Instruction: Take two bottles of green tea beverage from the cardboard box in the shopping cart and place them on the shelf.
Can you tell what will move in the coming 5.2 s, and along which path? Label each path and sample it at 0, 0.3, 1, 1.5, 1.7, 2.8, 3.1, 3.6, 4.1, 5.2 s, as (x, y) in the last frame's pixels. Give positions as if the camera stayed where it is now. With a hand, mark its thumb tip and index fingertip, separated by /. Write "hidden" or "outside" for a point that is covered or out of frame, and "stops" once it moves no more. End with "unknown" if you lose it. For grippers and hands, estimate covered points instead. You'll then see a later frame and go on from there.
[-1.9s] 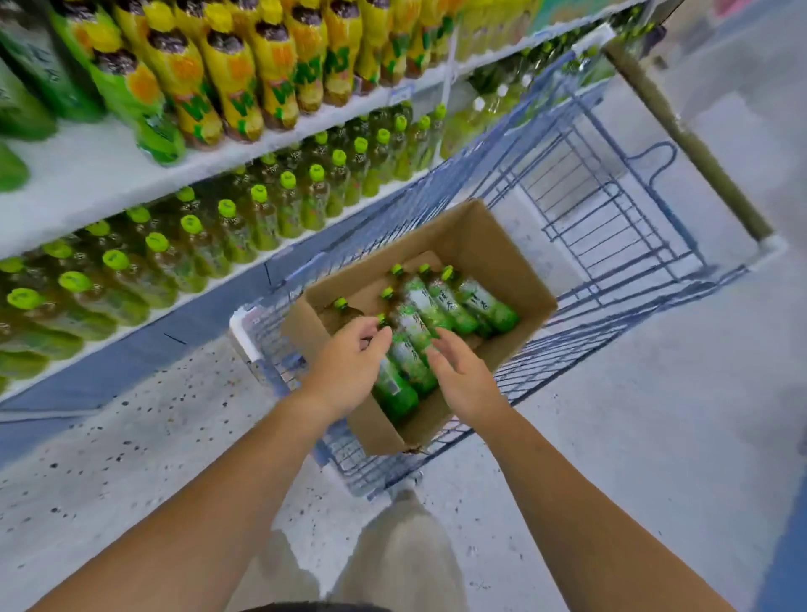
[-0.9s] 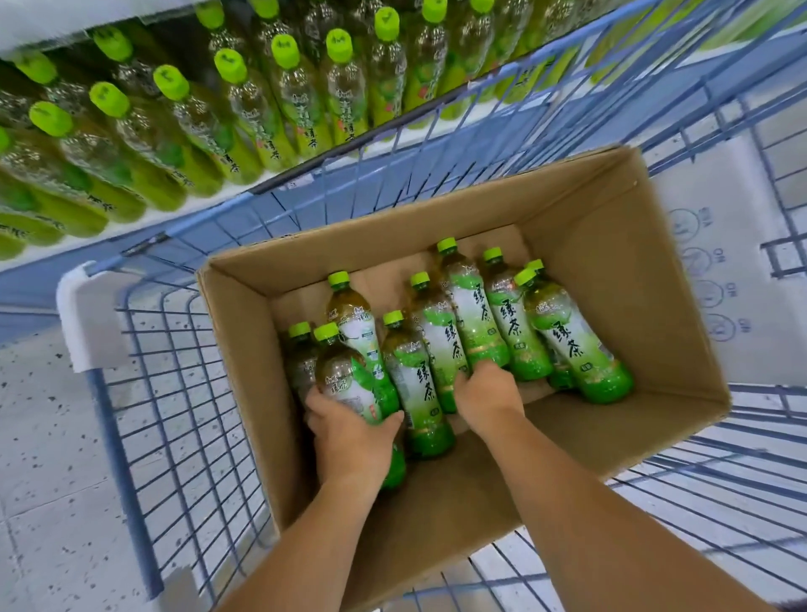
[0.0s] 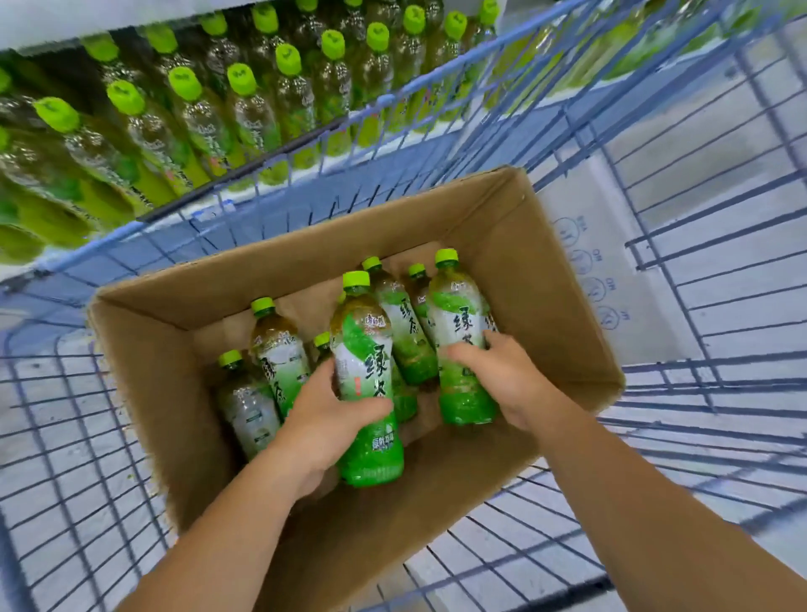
green tea bottle, bright green label: (366, 381) (254, 349) hidden outside outside outside outside outside outside outside
green tea bottle, green cap: (459, 338) (392, 319) outside outside outside outside outside outside outside outside
left hand: (387, 406)/(369, 368) (298, 394)/(278, 339) outside outside outside outside outside outside outside outside
right hand: (442, 352)/(445, 344) (366, 344)/(373, 324) outside outside outside outside outside outside outside outside

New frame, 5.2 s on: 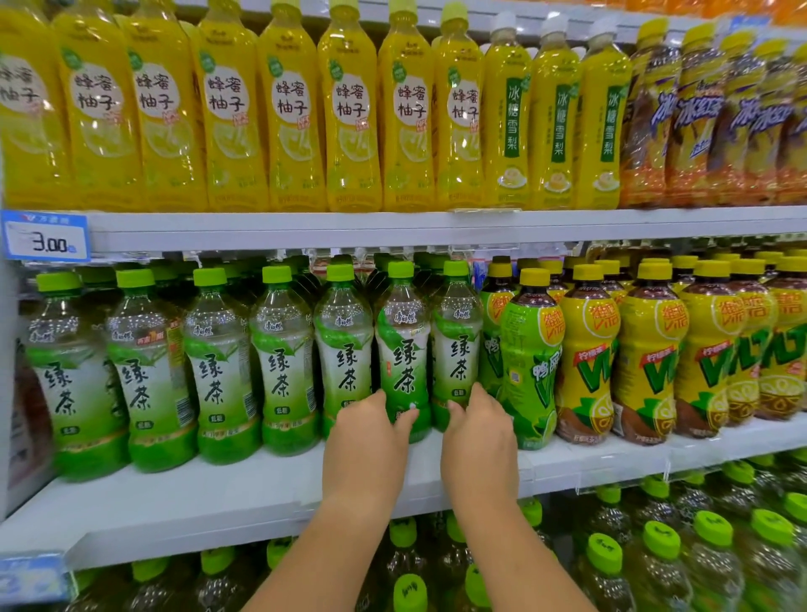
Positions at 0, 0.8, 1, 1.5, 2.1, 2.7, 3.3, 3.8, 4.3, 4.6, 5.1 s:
left hand: (415, 400)/(397, 404) (405, 412)/(386, 401) (398, 428)/(382, 421) (508, 366)/(471, 402) unknown
right hand: (454, 402)/(466, 394) (451, 405)/(475, 387) (458, 420)/(476, 398) (628, 401)/(619, 401) unknown

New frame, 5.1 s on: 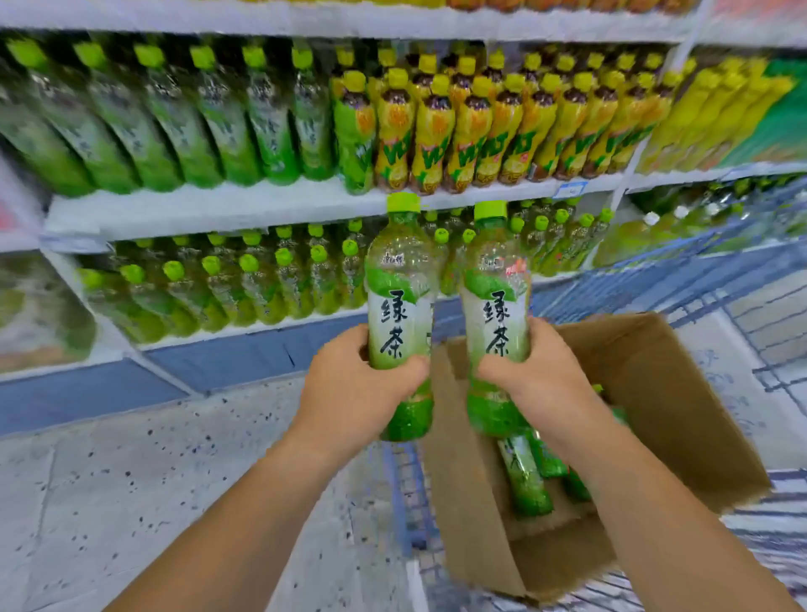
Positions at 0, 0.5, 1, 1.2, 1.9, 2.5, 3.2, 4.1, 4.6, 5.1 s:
green tea bottle, green cap: (401, 318) (63, 201) outside outside (10, 154) (4, 157) outside outside outside outside
green tea bottle, red-marked label: (496, 319) (198, 209) (83, 184) (60, 157) (79, 153) (64, 156) (57, 157) (59, 158) (49, 143) (49, 143)
left hand: (425, 359)/(412, 355) (113, 240)/(100, 236) (38, 213)/(21, 205) (26, 192)/(11, 183) (59, 180)/(10, 159) (42, 189)/outside (36, 193)/outside (24, 196)/outside (38, 216)/(22, 199) (54, 289)/(67, 276)
right hand: (473, 366)/(487, 336) (186, 259)/(200, 222) (88, 230)/(92, 195) (63, 201)/(69, 168) (82, 189)/(91, 152) (76, 188)/(84, 162) (75, 189)/(80, 168) (78, 188)/(110, 163) (93, 201)/(119, 186) (149, 275)/(196, 258)

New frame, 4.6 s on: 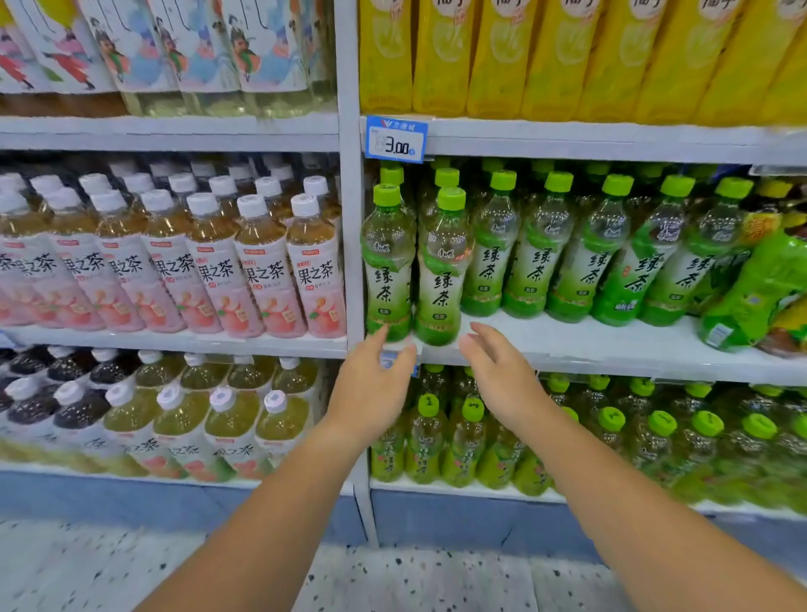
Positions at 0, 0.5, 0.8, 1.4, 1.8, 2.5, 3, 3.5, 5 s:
green tea bottle, pale label: hidden hidden outside outside outside outside outside outside (530, 367)
green tea bottle, bright green label: hidden hidden outside outside outside outside outside outside (661, 390)
left hand: (411, 341)/(383, 318) (695, 540)/(581, 472) unknown
right hand: (463, 331)/(471, 316) (789, 522)/(741, 468) unknown

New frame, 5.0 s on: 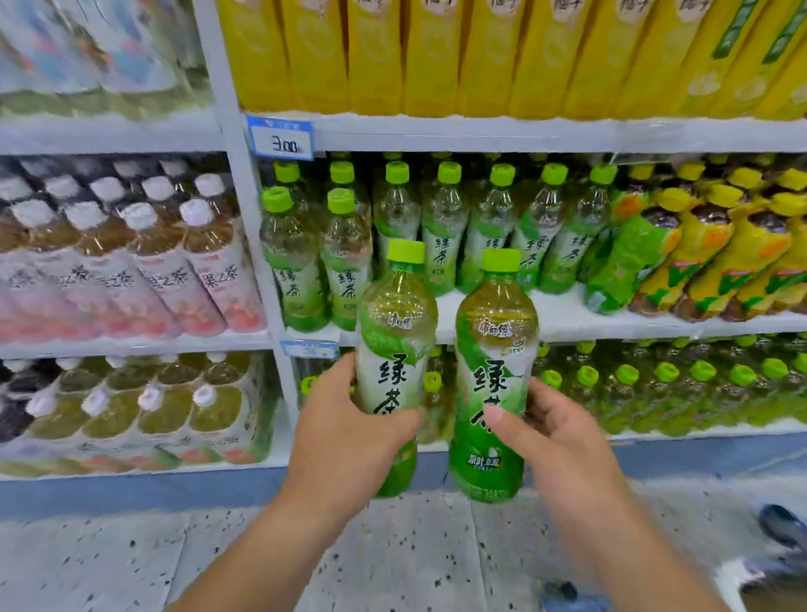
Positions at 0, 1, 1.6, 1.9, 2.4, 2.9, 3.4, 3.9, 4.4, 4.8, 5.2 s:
green tea bottle, pale label: (393, 366) (404, 253) (398, 264) (399, 263) stops
green tea bottle, bright green label: (493, 376) (457, 268) (449, 262) stops
left hand: (423, 414)/(406, 383) (426, 291)/(392, 267) (418, 303)/(380, 261) (423, 305)/(386, 262) (415, 306)/(376, 268) (409, 308)/(376, 276) (400, 306)/(375, 278) (404, 327)/(382, 299) (415, 350)/(402, 342) (535, 428)/(498, 407) outside
right hand: (485, 416)/(486, 386) (453, 301)/(469, 259) (439, 295)/(453, 267) (439, 293)/(458, 267) (436, 299)/(457, 265) (436, 298)/(464, 262) (439, 297)/(465, 263) (443, 320)/(463, 288) (458, 353)/(461, 336) (569, 426)/(571, 397) outside

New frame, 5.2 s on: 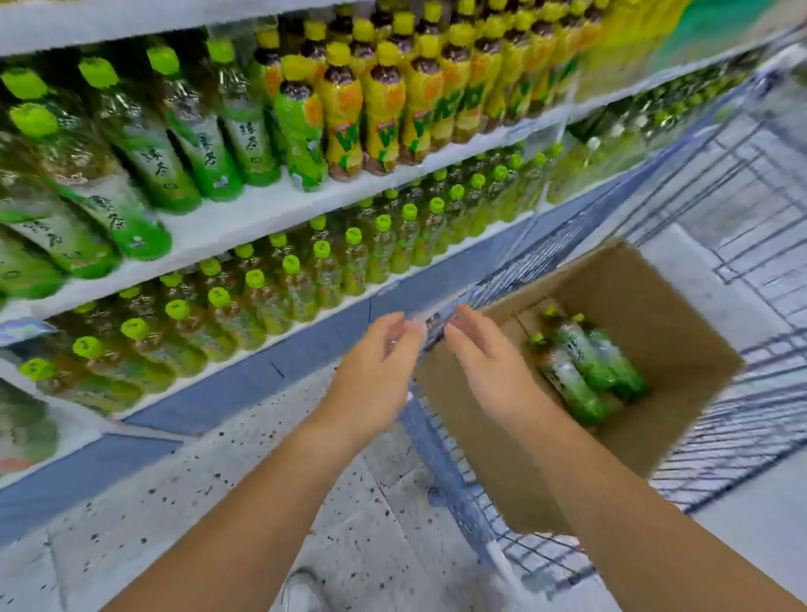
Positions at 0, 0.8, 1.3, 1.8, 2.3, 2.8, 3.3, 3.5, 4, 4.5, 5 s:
green tea bottle, red-marked label: (567, 381) (567, 381) (569, 380) (569, 381) (565, 386) (582, 380) (474, 408) (334, 429) (161, 299) (178, 201) (175, 165)
green tea bottle, red-marked label: (583, 352) (583, 352) (580, 349) (579, 349) (579, 353) (614, 348) (558, 371) (433, 374) (263, 271) (246, 183) (233, 157)
left hand: (422, 317)/(412, 305) (584, 402)/(556, 400) (583, 401)/(582, 394) (605, 406)/(563, 387) (582, 383)/(570, 387) (602, 383)/(603, 380) (501, 418)/(482, 407) (364, 439)/(336, 420) (197, 325)/(163, 302) (197, 219)/(178, 203) (197, 179)/(170, 163)
right hand: (446, 328)/(455, 305) (630, 355)/(627, 352) (596, 358)/(598, 359) (581, 365)/(584, 366) (579, 367)/(578, 367) (616, 367)/(620, 368) (547, 415)/(562, 408) (417, 423)/(429, 410) (253, 316)/(260, 296) (234, 220)/(239, 208) (224, 193)/(227, 175)

